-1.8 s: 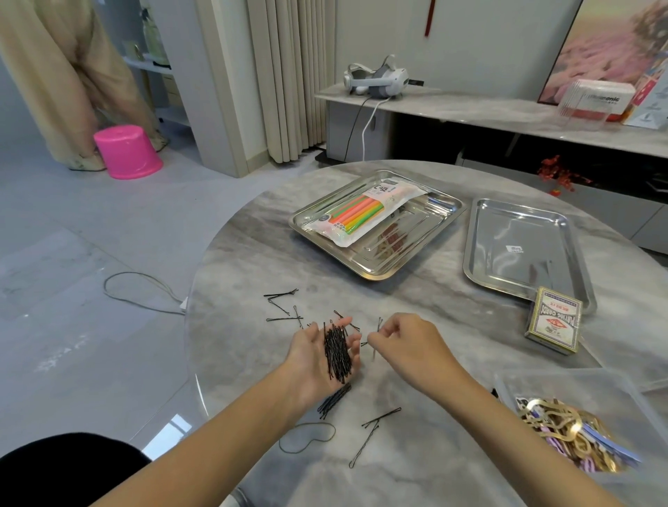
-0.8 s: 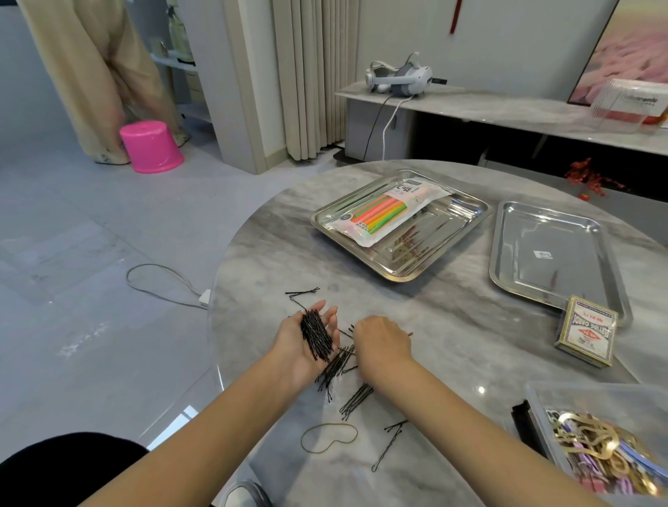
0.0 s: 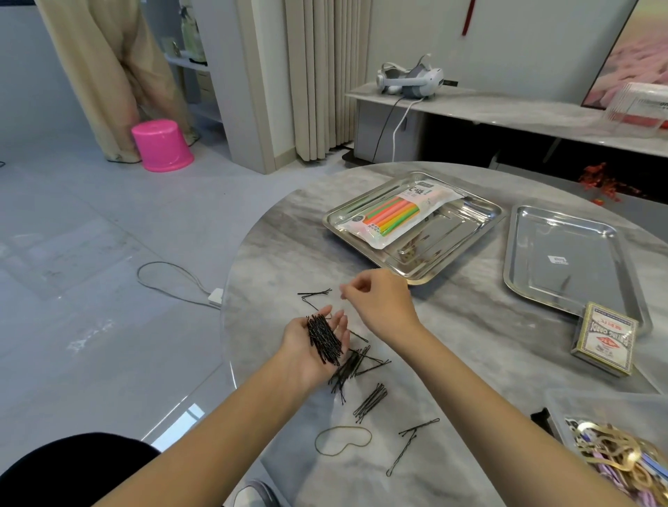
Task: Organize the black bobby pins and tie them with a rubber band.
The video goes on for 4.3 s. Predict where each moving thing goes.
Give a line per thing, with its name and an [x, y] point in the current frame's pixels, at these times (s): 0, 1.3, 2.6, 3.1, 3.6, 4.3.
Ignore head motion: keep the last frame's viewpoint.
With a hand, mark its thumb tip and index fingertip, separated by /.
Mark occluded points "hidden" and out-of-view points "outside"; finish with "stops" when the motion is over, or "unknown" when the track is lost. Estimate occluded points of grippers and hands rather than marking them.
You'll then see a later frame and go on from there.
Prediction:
bundle of black bobby pins: [324, 339] [320, 348] [301, 336] [295, 332] [294, 333] [336, 356]
single black bobby pin: [314, 293] [355, 296] [337, 336] [337, 336] [337, 336] hidden
small bunch of black bobby pins: [349, 369] [349, 369] [347, 367] [341, 362] [353, 349] [372, 331]
left hand: [320, 322]/[336, 308] [305, 325]/[336, 319] [289, 312]/[310, 304] [283, 311]/[303, 301] [282, 313]/[302, 302] [331, 324]/[358, 333]
right hand: [343, 283]/[342, 296] [362, 297]/[363, 319] [345, 372]/[346, 348] [321, 354]/[379, 338] [369, 352]/[362, 338] [373, 332]/[378, 323]

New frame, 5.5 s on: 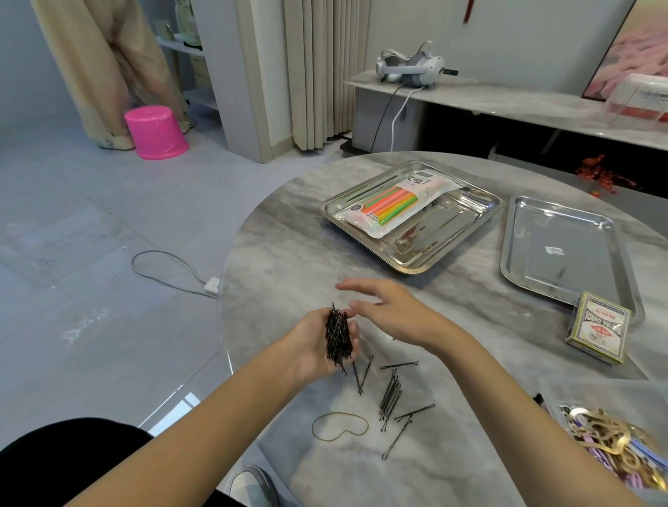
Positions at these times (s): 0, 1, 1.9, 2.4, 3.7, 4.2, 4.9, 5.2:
bundle of black bobby pins: [337, 336] [326, 338] [330, 333] [333, 338] [273, 330] [316, 344] [316, 334] [314, 333]
single black bobby pin: hidden hidden hidden hidden hidden [335, 293] [317, 303] hidden
single black bobby pin: [411, 330] [411, 330] [411, 330] [411, 330] [411, 330] [411, 330] [411, 330] [419, 341]
left hand: [341, 314]/[356, 314] [323, 297]/[337, 322] [325, 301]/[343, 315] [329, 313]/[346, 317] [255, 319]/[283, 298] [291, 323]/[332, 317] [317, 322]/[330, 318] [304, 322]/[329, 308]
right hand: [351, 303]/[333, 288] [330, 314]/[337, 307] [318, 367]/[315, 303] [320, 363]/[318, 316] [333, 371]/[323, 350] [336, 295]/[337, 285] [330, 316]/[318, 302] [358, 307]/[351, 300]

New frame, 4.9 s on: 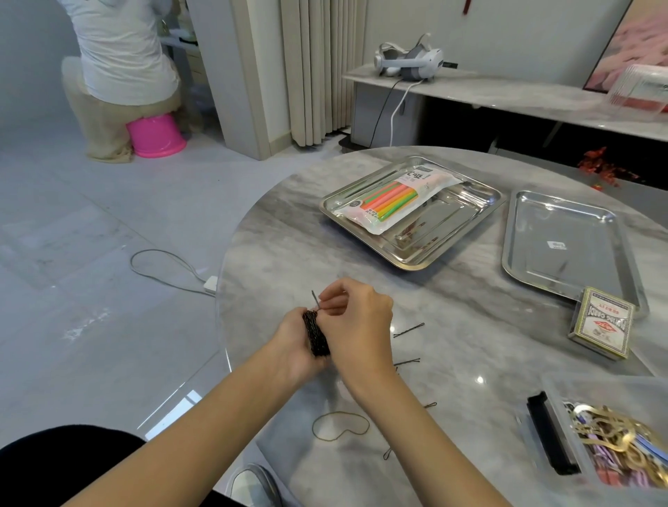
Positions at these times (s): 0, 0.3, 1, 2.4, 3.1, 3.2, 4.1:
bundle of black bobby pins: [315, 332] [314, 331] [315, 355] [337, 370] [391, 377] [390, 374] [376, 370]
small bunch of black bobby pins: [391, 400] [391, 400] [391, 400] [405, 379] [401, 353] [390, 351] hidden
single black bobby pin: [408, 330] [417, 340] [437, 361] hidden hidden hidden hidden
left hand: [316, 321]/[330, 316] [303, 320]/[328, 306] [307, 341]/[335, 326] [329, 357]/[357, 344] [373, 346]/[413, 354] [380, 350]/[409, 352] [382, 354]/[399, 345]
right hand: [330, 315]/[317, 300] [357, 305]/[350, 298] [453, 368]/[449, 365] [426, 377]/[423, 378] [399, 362]/[397, 352] [391, 360]/[389, 350] [404, 313]/[390, 316]

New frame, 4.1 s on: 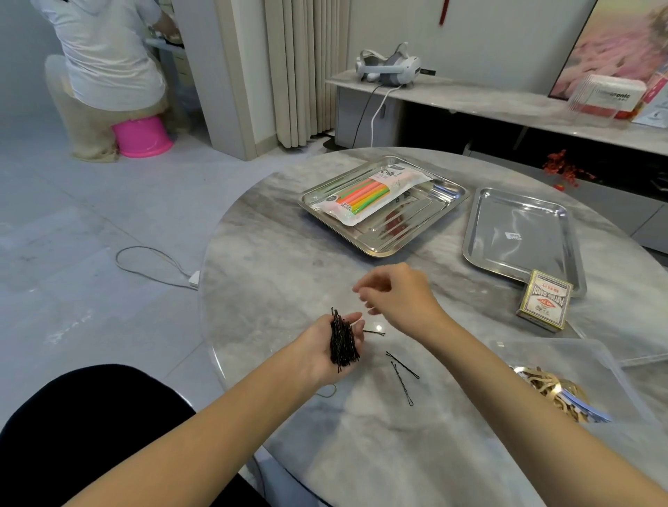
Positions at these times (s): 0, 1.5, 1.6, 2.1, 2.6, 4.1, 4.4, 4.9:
bundle of black bobby pins: [342, 341] [340, 337] [341, 337] [359, 344] [380, 343] [289, 335] [289, 329] [303, 322]
single black bobby pin: hidden [318, 299] [318, 299] [318, 299] [318, 299] [308, 305] [307, 280] hidden
left hand: [348, 327]/[363, 318] [347, 319]/[360, 315] [352, 321]/[363, 317] [364, 320]/[380, 324] [374, 321]/[401, 324] [286, 315]/[300, 310] [285, 315]/[297, 301] [300, 310]/[312, 294]
right hand: [366, 290]/[355, 292] [353, 294]/[342, 283] [348, 315]/[334, 306] [360, 405]/[354, 293] [368, 369]/[359, 312] [333, 314]/[330, 320] [315, 291]/[319, 298] [356, 301]/[357, 299]

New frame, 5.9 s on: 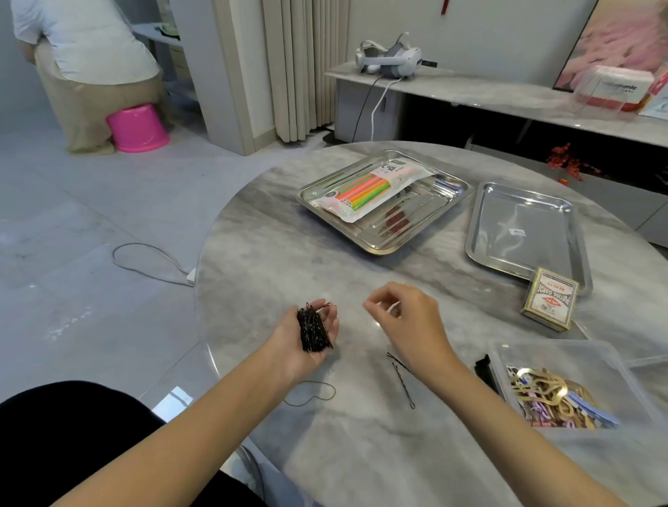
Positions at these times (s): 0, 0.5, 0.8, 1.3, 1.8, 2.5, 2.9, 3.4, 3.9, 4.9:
bundle of black bobby pins: [313, 328] [319, 335] [325, 343] [326, 335] [333, 342] [320, 327] [293, 316] [282, 319] [312, 327] [437, 314]
thin tan rubber band: [311, 393] [311, 393] [311, 393] [311, 393] [311, 393] [311, 393] [311, 393] [305, 392] [352, 357] [486, 287]
pair of black bobby pins: [403, 377] [403, 377] [389, 367] hidden hidden hidden hidden hidden hidden hidden
left hand: [303, 309]/[326, 302] [323, 312]/[332, 311] [335, 322]/[337, 321] [339, 320]/[339, 315] [345, 308]/[351, 315] [329, 301]/[340, 301] [303, 294]/[311, 292] [287, 300]/[297, 298] [336, 286]/[334, 302] [459, 319]/[445, 264]
right hand: [364, 303]/[365, 306] [403, 382]/[413, 377] [404, 375]/[403, 377] [335, 328]/[340, 335] [329, 301]/[334, 313] [316, 288]/[319, 290] [310, 275]/[308, 279] [314, 381]/[320, 375] [362, 350]/[368, 348] [471, 299]/[478, 282]

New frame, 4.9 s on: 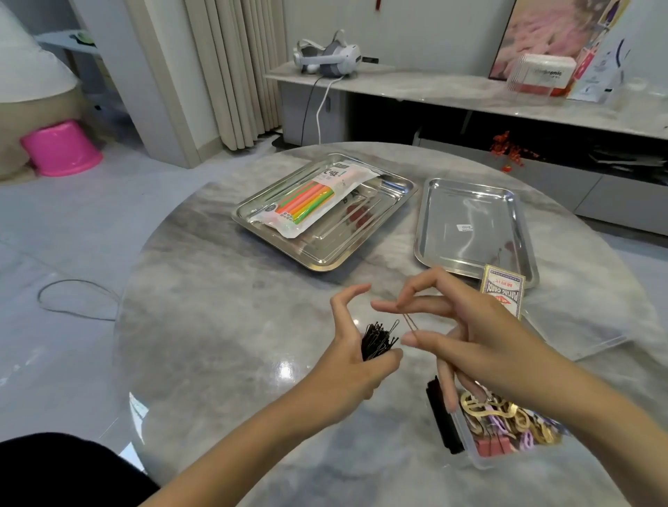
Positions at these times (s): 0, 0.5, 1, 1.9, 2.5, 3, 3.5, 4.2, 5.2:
bundle of black bobby pins: [376, 343] [387, 371] [376, 368] [376, 373] [344, 355] [342, 352] [339, 376] [347, 368] [331, 368]
thin tan rubber band: [410, 323] [418, 344] hidden hidden [365, 355] [352, 356] [363, 367] [379, 383] [363, 384]
left hand: [401, 345]/[379, 286] [399, 403]/[404, 348] [391, 400]/[400, 324] [402, 317]/[402, 385] [358, 310]/[351, 345] [343, 281]/[357, 326] [343, 291]/[397, 325] [368, 301]/[407, 324] [363, 304]/[341, 351]
right hand: [405, 328]/[410, 308] [392, 466]/[376, 352] [370, 351]/[367, 346] [361, 380]/[361, 361] [336, 454]/[339, 295] [333, 445]/[325, 321] [317, 427]/[317, 348] [336, 439]/[323, 327] [325, 416]/[334, 462]

